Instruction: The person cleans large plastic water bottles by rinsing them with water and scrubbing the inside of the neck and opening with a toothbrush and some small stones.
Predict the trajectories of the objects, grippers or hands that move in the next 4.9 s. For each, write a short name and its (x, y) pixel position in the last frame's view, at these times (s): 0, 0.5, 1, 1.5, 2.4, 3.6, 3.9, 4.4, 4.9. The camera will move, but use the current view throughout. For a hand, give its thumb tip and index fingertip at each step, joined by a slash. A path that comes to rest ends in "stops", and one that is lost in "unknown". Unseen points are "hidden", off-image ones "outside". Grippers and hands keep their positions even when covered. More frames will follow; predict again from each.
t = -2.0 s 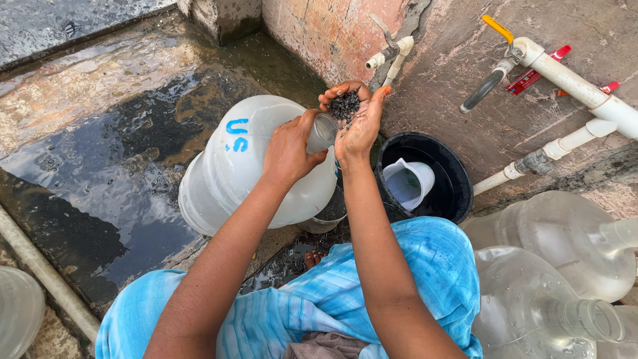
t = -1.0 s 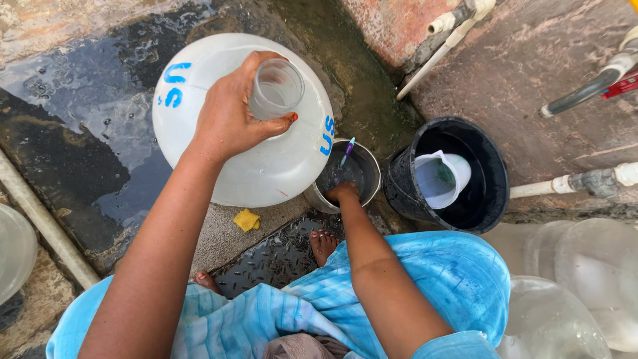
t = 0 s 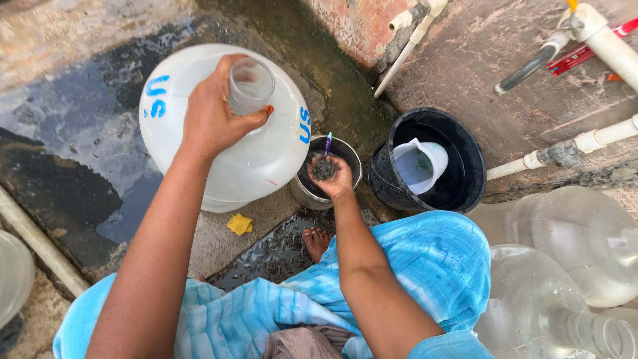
large plastic water bottle with blue US lettering: (225, 128) (237, 137) (254, 141) (254, 146) (253, 148) (250, 148) (244, 145) (203, 142) (195, 148)
purple and teal toothbrush: (328, 146) (328, 146) (328, 146) (328, 146) (328, 146) (328, 146) (328, 146) (328, 146) (322, 159)
handful of small dark stones: (323, 168) (341, 164) (368, 96) (364, 80) (367, 90) (361, 81) (386, 95) hidden hidden
left hand: (265, 116)/(249, 65) (282, 121)/(266, 70) (320, 130)/(311, 80) (331, 135)/(324, 84) (331, 140)/(327, 87) (333, 139)/(327, 92) (310, 136)/(301, 82) (242, 132)/(224, 80) (231, 135)/(209, 85)
right hand: (333, 159)/(327, 158) (351, 152)/(346, 148) (383, 78)/(382, 74) (394, 54)/(372, 57) (396, 70)/(370, 69) (384, 52)/(365, 49) (399, 71)/(390, 70) (311, 169)/(314, 168) (318, 160)/(338, 156)

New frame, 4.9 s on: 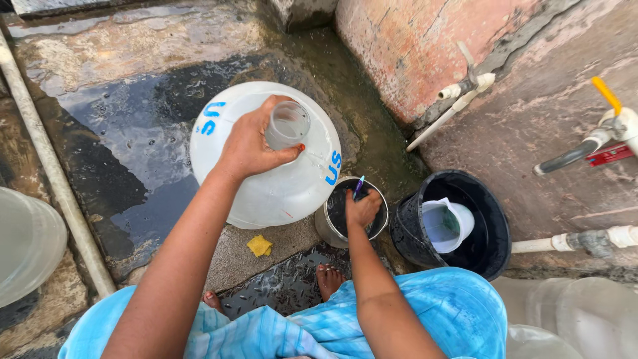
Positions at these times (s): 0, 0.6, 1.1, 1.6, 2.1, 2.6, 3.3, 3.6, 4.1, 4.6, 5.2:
large plastic water bottle with blue US lettering: (266, 155) (260, 168) (261, 179) (258, 175) (266, 170) (266, 171) (278, 168) (274, 168) (275, 167) (270, 165) (254, 160)
purple and teal toothbrush: (357, 190) (340, 200) (391, 70) (301, 112) (315, 102) (286, 108) (289, 105) (283, 110) (286, 106) (284, 105) (289, 102)
left hand: (299, 150)/(293, 106) (299, 160)/(288, 116) (304, 164)/(291, 120) (305, 160)/(291, 120) (304, 159)/(292, 118) (294, 138)/(291, 116) (295, 142)/(301, 108) (293, 122)/(301, 111) (292, 121)/(303, 119) (294, 128)/(295, 108) (290, 145)/(278, 102)
right hand: (349, 191)/(368, 192) (337, 202)/(338, 193) (405, 47)/(416, 57) (292, 92)/(306, 91) (313, 78)/(331, 82) (278, 108)/(294, 105) (298, 92)/(296, 77) (284, 100)/(288, 94) (325, 85)/(334, 66) (288, 90)/(292, 93) (298, 81)/(293, 86)

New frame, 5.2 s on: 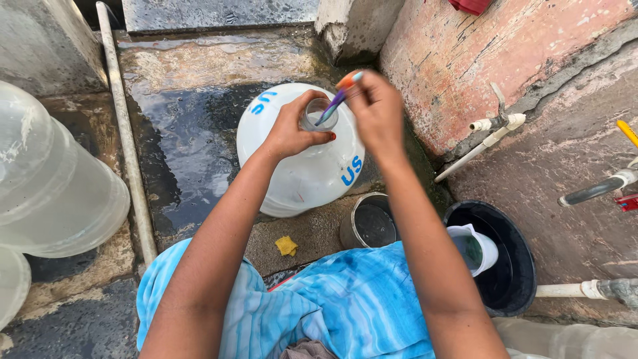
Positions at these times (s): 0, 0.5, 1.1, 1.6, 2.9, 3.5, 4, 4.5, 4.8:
large plastic water bottle with blue US lettering: (300, 150) (287, 136) (287, 137) (285, 137) (287, 139) (288, 134) (285, 136) stops
purple and teal toothbrush: (336, 102) (332, 92) (311, 110) (311, 107) (318, 103) (317, 104) (317, 104) (306, 115) (318, 102)
left hand: (333, 139)/(326, 102) (317, 143)/(315, 104) (315, 145)/(314, 103) (312, 146)/(314, 107) (304, 150)/(317, 112) (311, 142)/(307, 100) (291, 145)/(307, 111) (288, 143)/(309, 107) (285, 143)/(310, 110)
right hand: (348, 81)/(343, 85) (353, 69)/(344, 75) (319, 90)/(318, 89) (316, 86)/(315, 95) (326, 80)/(325, 90) (325, 86)/(323, 96) (328, 77)/(323, 86) (313, 92)/(313, 97) (328, 84)/(326, 88)

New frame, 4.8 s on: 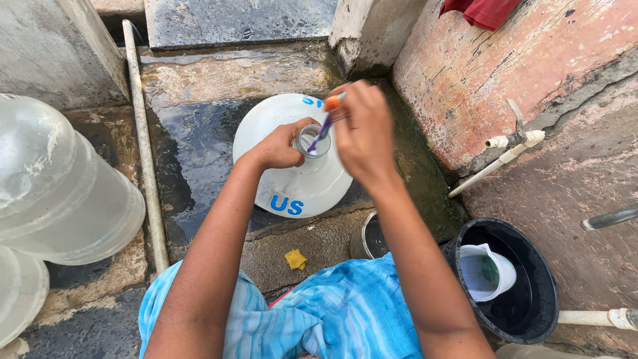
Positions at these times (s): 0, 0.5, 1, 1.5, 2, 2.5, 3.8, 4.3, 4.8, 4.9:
purple and teal toothbrush: (326, 124) (332, 124) (331, 128) (327, 128) (315, 147) (315, 149) (327, 128) (327, 132) (327, 137) (337, 129)
left hand: (295, 160)/(320, 128) (294, 162)/(320, 136) (294, 164)/(320, 136) (295, 166)/(321, 136) (296, 168)/(317, 139) (298, 166)/(319, 135) (303, 170)/(321, 136) (318, 171)/(325, 130) stops
right hand: (335, 107)/(334, 110) (341, 100)/(342, 113) (340, 107)/(338, 119) (335, 105)/(333, 116) (319, 128)/(317, 125) (320, 124)/(318, 124) (337, 105)/(333, 112) (331, 106)/(332, 117) (329, 116)/(332, 119) (346, 108)/(344, 116)

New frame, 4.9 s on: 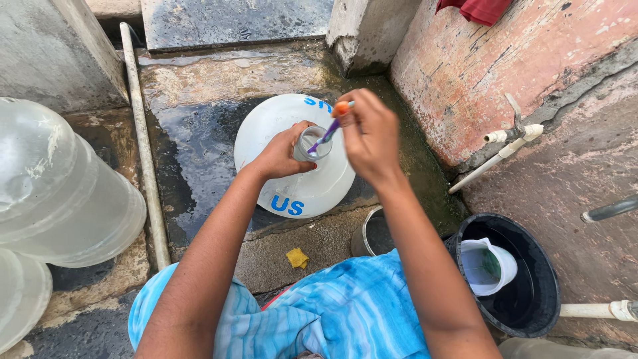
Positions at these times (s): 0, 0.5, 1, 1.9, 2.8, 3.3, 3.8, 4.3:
large plastic water bottle with blue US lettering: (295, 157) (288, 161) (288, 163) (288, 162) (290, 165) stops
purple and teal toothbrush: (331, 129) (320, 135) (320, 132) (311, 142) (335, 142) (337, 139) (324, 141) (320, 154)
left hand: (315, 168)/(317, 130) (312, 172)/(316, 130) (300, 172)/(314, 136) (298, 173)/(317, 134) (298, 176)/(317, 145) (299, 178)/(319, 145) (301, 179)/(321, 143) (306, 184)/(318, 145)
right hand: (339, 107)/(338, 115) (328, 111)/(328, 121) (329, 105)/(327, 118) (317, 124)/(316, 126) (346, 117)/(343, 128) (348, 115)/(347, 124) (332, 121)/(332, 128) (318, 140)/(319, 139)

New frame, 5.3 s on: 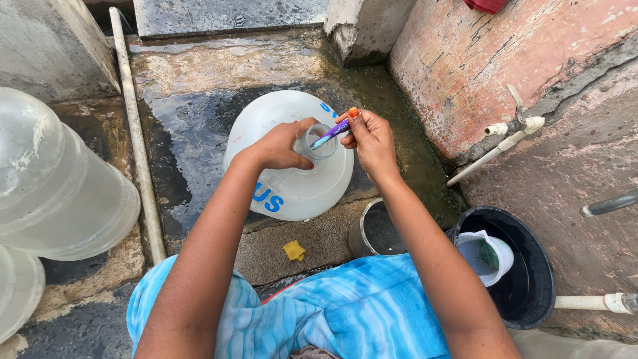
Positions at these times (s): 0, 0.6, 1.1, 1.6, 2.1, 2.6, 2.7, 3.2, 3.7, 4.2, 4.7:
purple and teal toothbrush: (335, 131) (325, 139) (333, 129) (330, 132) (323, 133) (325, 133) (322, 134) (327, 132) (329, 133) (330, 132) (334, 129)
left hand: (309, 171)/(320, 130) (303, 180)/(317, 131) (320, 174)/(320, 134) (305, 182)/(319, 130) (306, 176)/(318, 124) (309, 173)/(317, 126) (309, 174)/(317, 126) (306, 174)/(315, 125) (308, 172)/(310, 122) (310, 172)/(310, 123) (300, 176)/(316, 121)
right hand: (352, 110)/(339, 121) (334, 117)/(330, 122) (344, 104)/(337, 117) (339, 107)/(333, 118) (334, 110)/(329, 116) (339, 110)/(333, 118) (336, 109)/(330, 117) (337, 104)/(332, 116) (342, 114)/(335, 120) (341, 117)/(335, 114) (346, 109)/(337, 116)

